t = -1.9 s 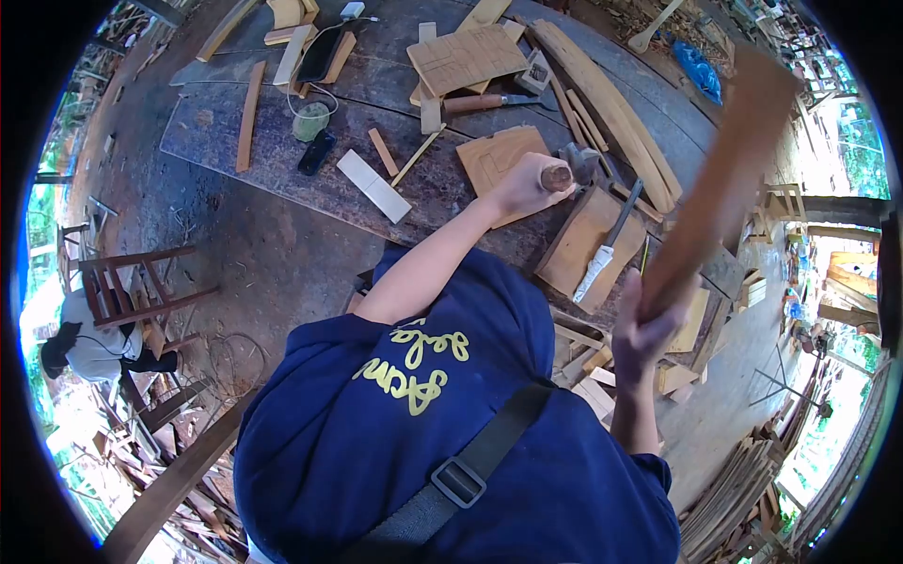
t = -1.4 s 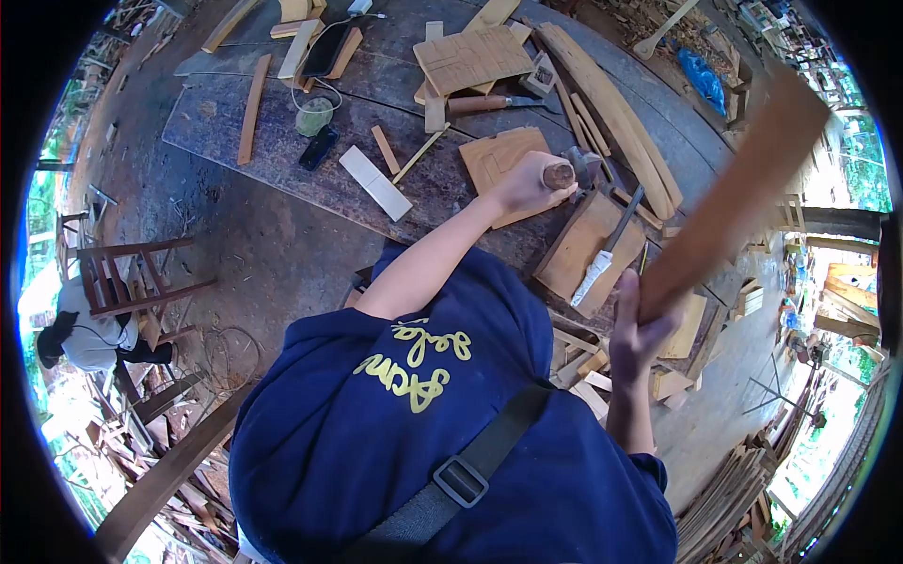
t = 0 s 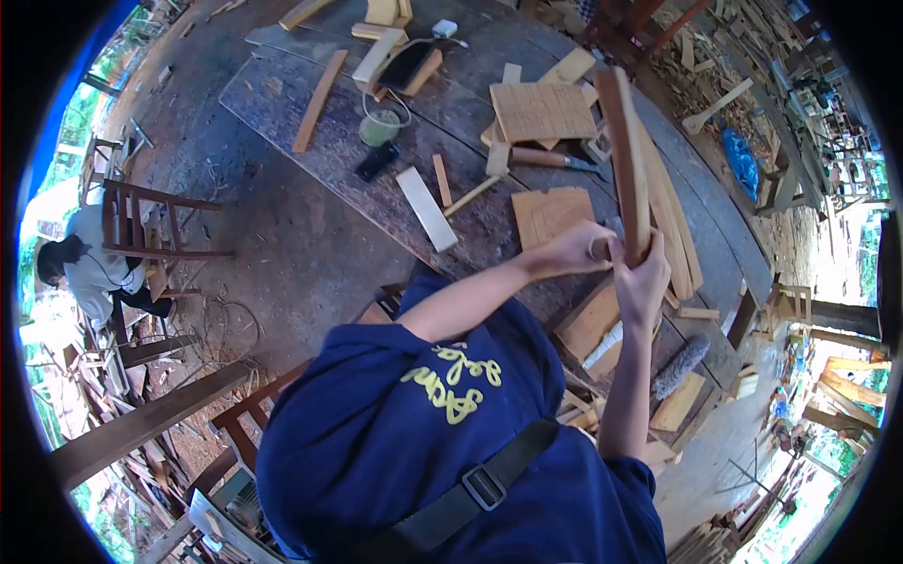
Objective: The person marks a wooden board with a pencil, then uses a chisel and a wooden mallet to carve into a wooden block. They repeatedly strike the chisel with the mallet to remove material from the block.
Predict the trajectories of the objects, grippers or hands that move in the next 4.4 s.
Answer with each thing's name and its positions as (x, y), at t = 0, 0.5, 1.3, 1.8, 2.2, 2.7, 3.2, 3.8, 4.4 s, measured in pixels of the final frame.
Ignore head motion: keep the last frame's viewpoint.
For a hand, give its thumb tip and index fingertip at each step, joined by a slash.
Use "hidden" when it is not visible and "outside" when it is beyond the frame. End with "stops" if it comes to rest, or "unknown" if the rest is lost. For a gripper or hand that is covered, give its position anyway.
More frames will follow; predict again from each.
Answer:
long wooden mallet stick: (628, 166) (648, 183) (659, 181) (661, 182) (661, 185) (666, 193) (668, 192) (758, 266) (727, 335)
wood-handled chisel: (598, 248) (589, 242) (589, 225) (591, 225) (592, 235) (593, 244) (593, 244) (604, 248) (605, 249)
small black phone: (377, 161) (377, 161) (406, 51) (403, 59) (392, 64) stops
left hand: (614, 264)/(617, 254) (441, 186)/(431, 154) (412, 70)/(405, 69) (413, 80)/(393, 63) (399, 95)/(375, 76) (391, 85)/(392, 83) (573, 254)/(599, 217) (607, 266)/(614, 258) (609, 267)/(616, 258)
right hand: (614, 238)/(639, 235) (625, 244)/(639, 250) (627, 231)/(638, 244) (628, 228)/(636, 243) (627, 237)/(631, 248) (631, 243)/(633, 254) (631, 239)/(631, 244) (689, 309)/(688, 306) (650, 347)/(653, 343)

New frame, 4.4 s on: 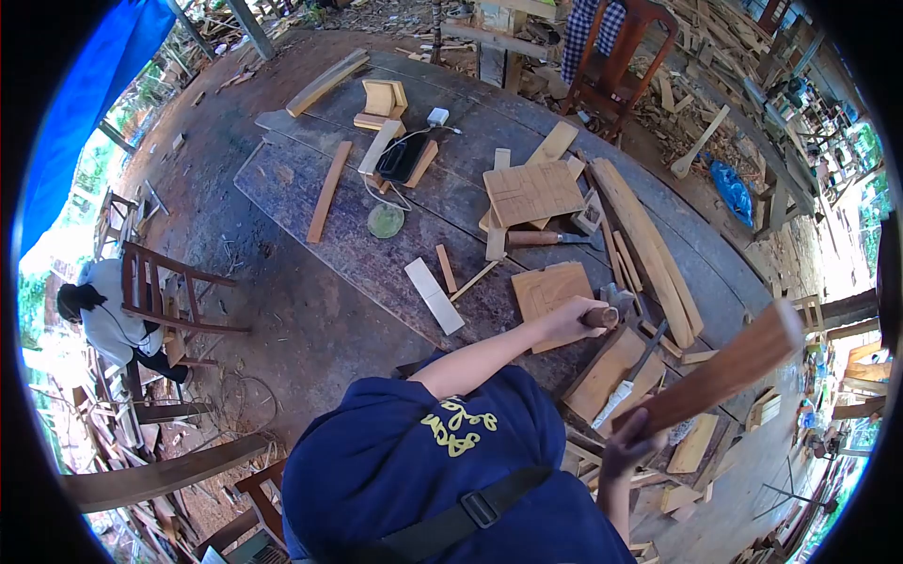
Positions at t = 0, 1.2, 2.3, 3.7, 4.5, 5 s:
long wooden mallet stick: (713, 378) (612, 327) (664, 320) (735, 376) (636, 330) (630, 322)
right hand: (640, 403)/(644, 398) (606, 386)/(618, 394) (627, 387)/(658, 365) (647, 389)/(664, 376) (617, 393)/(633, 378) (616, 388)/(634, 370)

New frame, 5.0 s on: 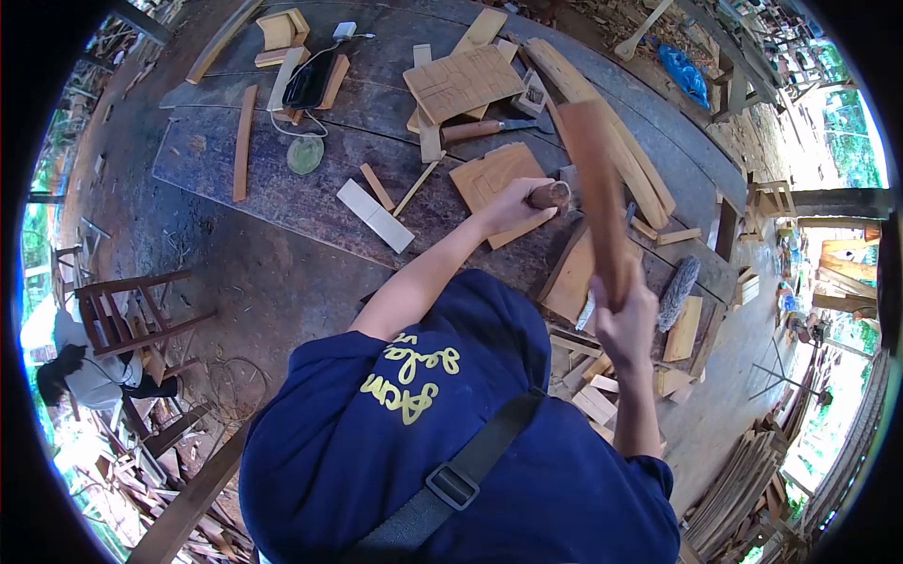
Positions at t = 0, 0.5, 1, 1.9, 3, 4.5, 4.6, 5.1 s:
long wooden mallet stick: (602, 204) (608, 200) (596, 201) (572, 206) (614, 200) (559, 204) (594, 187) (593, 190)
right hand: (599, 284)/(617, 260) (603, 273)/(615, 268) (598, 273)/(615, 279) (574, 275)/(594, 282) (594, 271)/(600, 264) (577, 274)/(594, 256) (590, 269)/(609, 249) (595, 260)/(614, 248)

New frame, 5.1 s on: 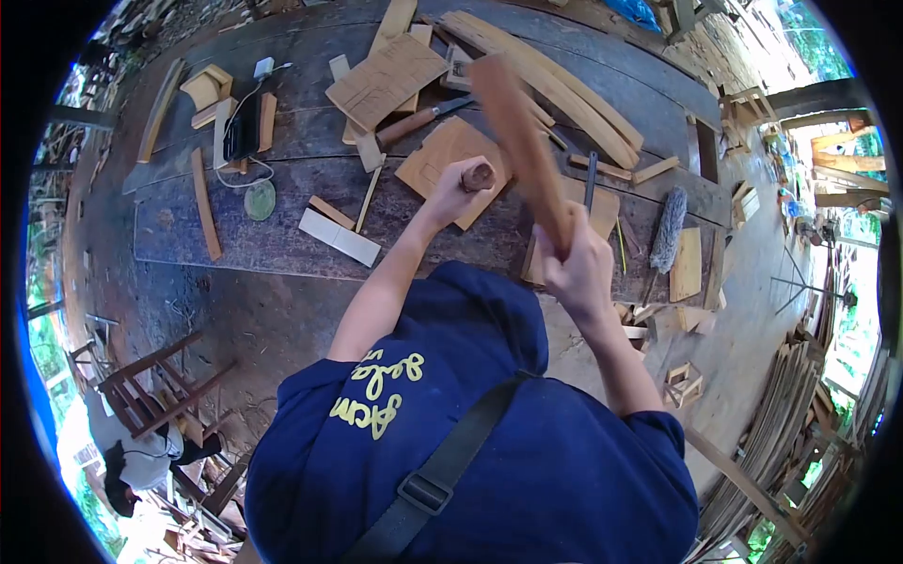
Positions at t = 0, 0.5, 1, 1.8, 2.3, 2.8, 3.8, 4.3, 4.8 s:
long wooden mallet stick: (522, 155) (630, 204) (630, 230) stops
wood-handled chisel: (477, 178) (478, 178) (462, 174) (454, 169) (470, 182) (493, 196) (514, 213) (491, 203) (483, 206)
square wooden block with pencil outline: (451, 166) (451, 166) (450, 171) (457, 170) (462, 170) (463, 170) (467, 168) (468, 173) (468, 177)
left hand: (494, 186)/(490, 182) (495, 185)/(489, 181) (445, 209)/(433, 172) unknown
right hand: (544, 229)/(563, 210) (615, 222)/(619, 235) (468, 185)/(481, 150) (472, 185)/(478, 174) (492, 200)/(490, 179) (515, 207)/(518, 198) (527, 235)/(530, 227) (511, 232)/(511, 202) (501, 236)/(501, 206)

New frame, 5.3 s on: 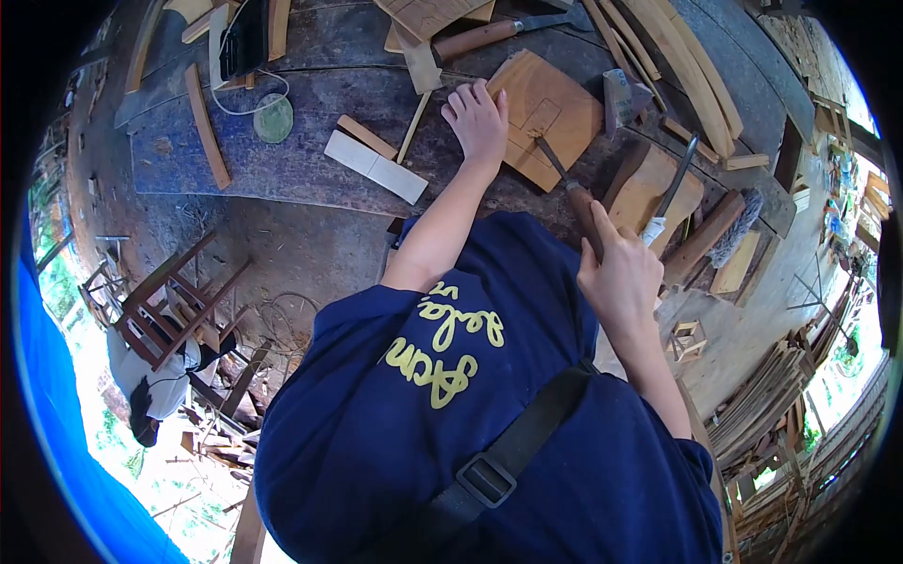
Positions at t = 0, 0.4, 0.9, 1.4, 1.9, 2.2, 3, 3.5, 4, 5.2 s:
wood-handled chisel: (577, 195) (562, 169) (557, 176) (583, 195) (609, 207) (599, 231) (593, 221) (592, 218) (593, 211) (588, 207)
left hand: (501, 94)/(483, 85) (501, 94)/(482, 86) (500, 94)/(482, 84) (499, 94)/(482, 85) (542, 128)/(497, 82) (546, 129)/(497, 81) (534, 169)/(495, 84) unknown
right hand: (591, 246)/(599, 203) (575, 208)/(578, 191) (560, 219)/(568, 191) (611, 217)/(599, 210) (622, 240)/(624, 222) (611, 266)/(614, 245) (601, 257)/(606, 227) (601, 256)/(607, 228) (599, 251)/(602, 221) (599, 245)/(600, 219)

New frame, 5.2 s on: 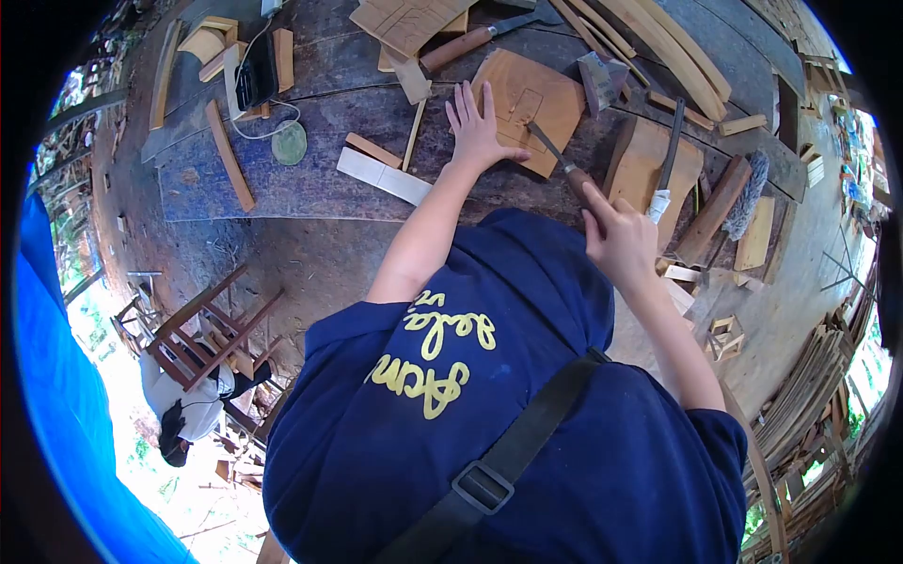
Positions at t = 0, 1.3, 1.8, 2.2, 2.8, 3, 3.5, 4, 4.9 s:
wood-handled chisel: (576, 176) (587, 182) (577, 172) (577, 165) (545, 162) (569, 148) (632, 170) (588, 191) (587, 187)
right hand: (593, 212)/(590, 186) (602, 216)/(604, 187) (599, 210)/(595, 181) (601, 211)/(591, 173) (551, 211)/(555, 183) (588, 162)/(590, 151) (649, 205)/(656, 185) (613, 223)/(614, 196) (611, 212)/(611, 186)

